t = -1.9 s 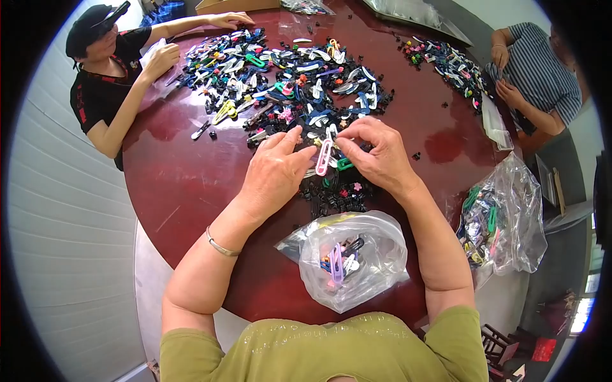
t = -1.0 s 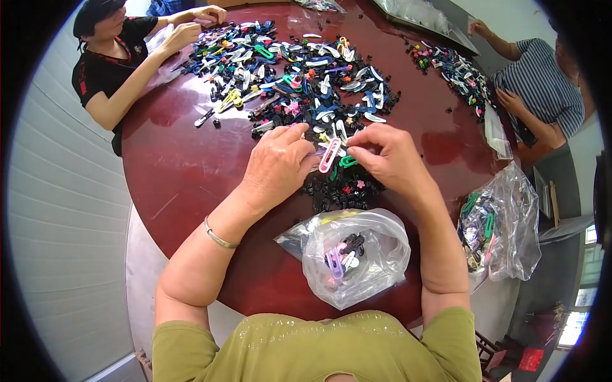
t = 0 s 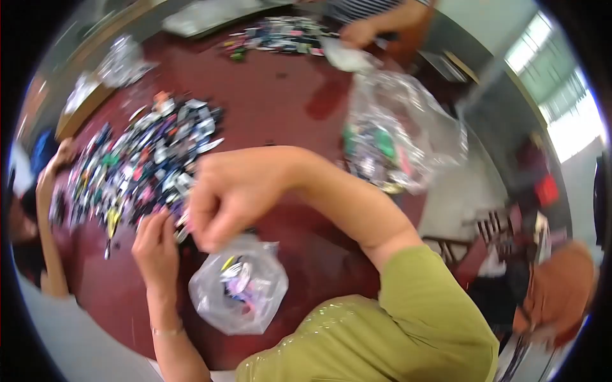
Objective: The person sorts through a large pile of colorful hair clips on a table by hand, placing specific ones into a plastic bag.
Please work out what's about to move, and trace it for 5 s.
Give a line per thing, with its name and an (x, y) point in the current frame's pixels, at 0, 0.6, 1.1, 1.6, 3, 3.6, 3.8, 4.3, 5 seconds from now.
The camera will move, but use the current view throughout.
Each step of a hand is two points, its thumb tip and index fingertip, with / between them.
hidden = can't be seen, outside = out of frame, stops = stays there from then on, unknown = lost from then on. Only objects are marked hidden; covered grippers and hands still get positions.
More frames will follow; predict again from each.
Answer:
purple hair clip: hidden (170, 211) (195, 243) (229, 281) (229, 281) (229, 281) (229, 281) hidden hidden
pink hair clip: hidden hidden hidden (179, 209) (233, 291) stops
beige hair clip: hidden hidden hidden hidden (193, 210) (190, 211) (187, 195) (239, 291) (239, 291)
left hand: (167, 219)/(165, 215) (171, 221)/(163, 208) (183, 231)/(173, 209) (175, 221)/(171, 209) (180, 235)/(172, 229) (179, 228)/(174, 228) (175, 224)/(169, 228) (174, 225)/(171, 224) (172, 224)/(169, 222)
right hand: (217, 254)/(215, 245) (187, 204)/(188, 198) (250, 268)/(249, 255) (199, 209)/(202, 195) (189, 216)/(191, 211) (190, 210)/(193, 203) (183, 211)/(185, 205) (197, 196)/(193, 192) (200, 225)/(194, 210)

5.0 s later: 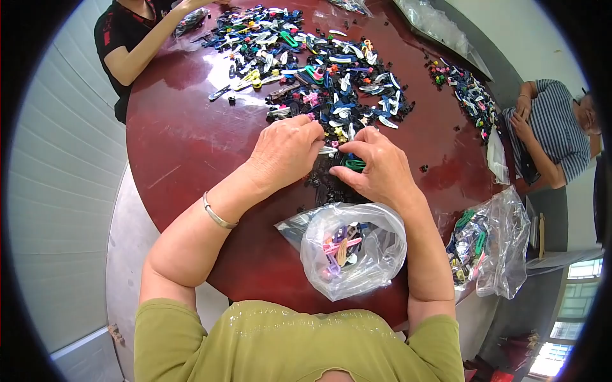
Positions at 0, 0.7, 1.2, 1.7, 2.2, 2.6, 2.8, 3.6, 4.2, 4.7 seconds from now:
white snap hair clip: (327, 150) (327, 150) (319, 150) (370, 144) (337, 266) stops
white snap hair clip: hidden hidden hidden (353, 136) (353, 136) (355, 133) (378, 129) (346, 254) stops
pale gray hair clip: hidden hidden hidden hidden hidden hidden hidden (367, 130) (383, 137) (404, 173)
left hand: (318, 142)/(316, 138) (293, 122)/(293, 119) (286, 129)/(284, 124) (278, 109)/(278, 104) (305, 127)/(308, 122) (308, 126)/(311, 121) (304, 126)/(304, 118) (309, 133)/(314, 120) (308, 133)/(309, 121) (308, 133)/(307, 123)
right hand: (341, 167)/(346, 152) (390, 213)/(387, 200) (332, 154)/(337, 151) (376, 163)/(380, 163) (365, 143)/(369, 139) (359, 139)/(365, 139) (383, 140)/(380, 138) (376, 142)/(374, 133) (384, 133)/(383, 136) (399, 166)/(399, 154)

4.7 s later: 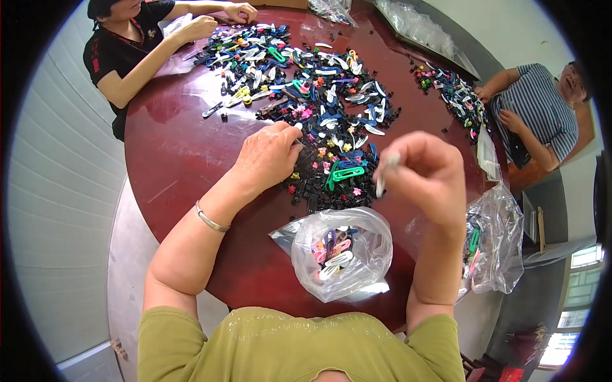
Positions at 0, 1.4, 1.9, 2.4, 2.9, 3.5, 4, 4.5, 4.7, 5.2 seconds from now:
green oval hair clip: (347, 173) (347, 173) (347, 173) (341, 173) (343, 149) (338, 183) (326, 258) stops
blue snap hair clip: hidden hidden hidden hidden hidden hidden (357, 164) (352, 164) (353, 162) (342, 201)
left hand: (296, 146)/(296, 136) (297, 150)/(297, 140) (297, 151)/(298, 141) (297, 151)/(298, 141) (297, 148)/(298, 138) (300, 149)/(300, 139) (298, 149)/(298, 139) (309, 152)/(312, 141) (305, 147)/(308, 138) (271, 126)/(267, 112)
right hand: (379, 171)/(379, 160) (359, 245)/(366, 244) (348, 171)/(353, 163) (351, 171)/(354, 170) (354, 158)/(350, 145) (385, 193)/(379, 176) (374, 227)/(369, 218) (352, 168)/(350, 160) (352, 164)/(351, 158) (353, 186)/(349, 180)

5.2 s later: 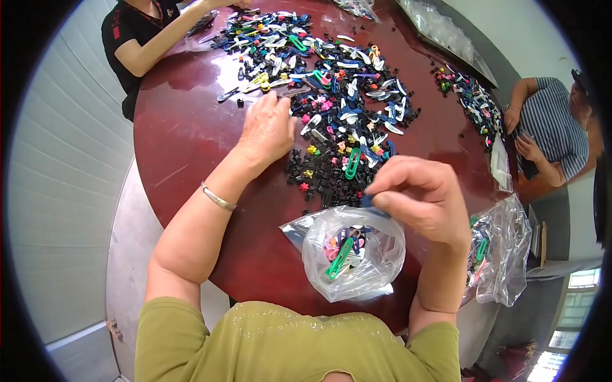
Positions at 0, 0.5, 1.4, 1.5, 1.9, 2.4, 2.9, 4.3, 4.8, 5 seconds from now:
clear plastic bag of clips: (350, 252) (350, 252) (350, 252) (350, 252) (350, 252) (350, 252) (350, 252) (358, 287) (345, 277) (345, 277)
green oval hair clip: (353, 163) (353, 163) (370, 142) (384, 132) (393, 139) (389, 124) (380, 236) hidden hidden hidden
left hand: (290, 115)/(286, 101) (325, 135)/(329, 119) (328, 198)/(323, 132) (332, 190)/(323, 129) (330, 159)/(317, 113) (333, 142)/(321, 111) (316, 121)/(315, 114) (320, 301)/(328, 275) (315, 151)/(294, 125) (314, 193)/(295, 138)
right hand: (378, 186)/(375, 180) (382, 186)/(386, 168) (377, 158)/(377, 150) (396, 148)/(394, 139) (398, 147)/(399, 143) (397, 141)/(394, 134) (390, 241)/(387, 220) (421, 258)/(412, 243) (396, 210)/(403, 172) (385, 218)/(392, 162)

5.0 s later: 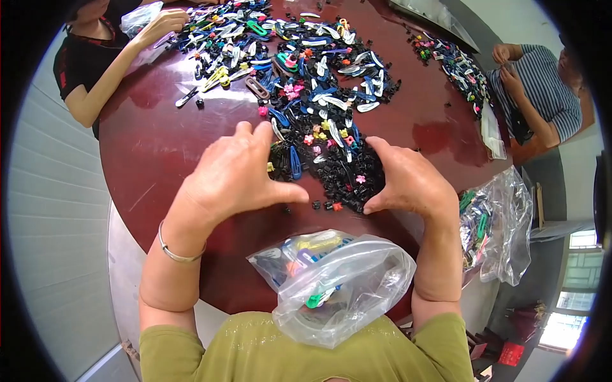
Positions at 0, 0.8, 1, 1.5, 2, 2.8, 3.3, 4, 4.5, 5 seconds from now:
bunch of small black claw clips: (346, 176) (318, 135) (308, 149) stops
left hand: (291, 193)/(262, 133) (298, 142)/(275, 96) (283, 123)/(261, 100) (273, 129)/(252, 134) (313, 205)/(296, 194) (269, 138)/(257, 138) (278, 143)/(270, 143) (265, 110)/(256, 110) (278, 130)/(276, 121) (280, 127)/(279, 116)
right hand: (374, 207)/(376, 144) (344, 152)/(355, 114) (357, 211)/(355, 203) (339, 173)/(348, 167) (343, 194)/(352, 179) (344, 168)/(349, 166) (351, 204)/(353, 194) (369, 212)/(372, 207) (342, 133)/(343, 126) (338, 128)/(339, 122)

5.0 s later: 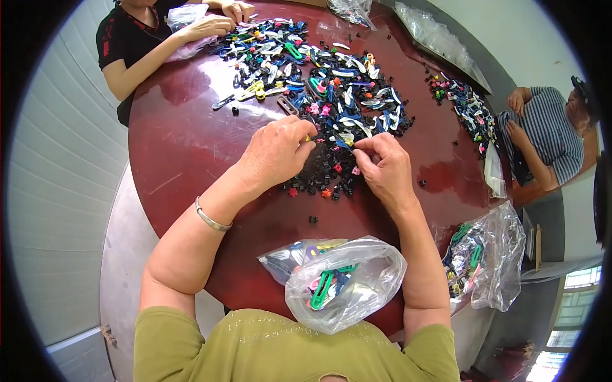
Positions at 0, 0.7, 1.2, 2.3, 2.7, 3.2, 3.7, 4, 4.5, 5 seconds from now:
blue snap hair clip: (344, 145) (363, 147) (324, 288) hidden hidden hidden hidden hidden hidden hidden
left hand: (308, 143)/(308, 133) (283, 138)/(276, 139) (291, 152)/(294, 151) (294, 164)/(289, 161) (297, 163)/(288, 162) (297, 168)/(290, 169) (299, 161)/(296, 163) (304, 157)/(300, 158) (312, 154)/(308, 159) (318, 169)/(318, 169)
right hand: (356, 152)/(358, 147) (363, 140)/(362, 141) (367, 221)/(367, 207) (321, 186)/(331, 183) (350, 176)/(352, 177) (367, 162)/(366, 158) (362, 154)/(364, 155) (361, 155)/(363, 155) (375, 162)/(372, 162) (353, 167)/(353, 158)

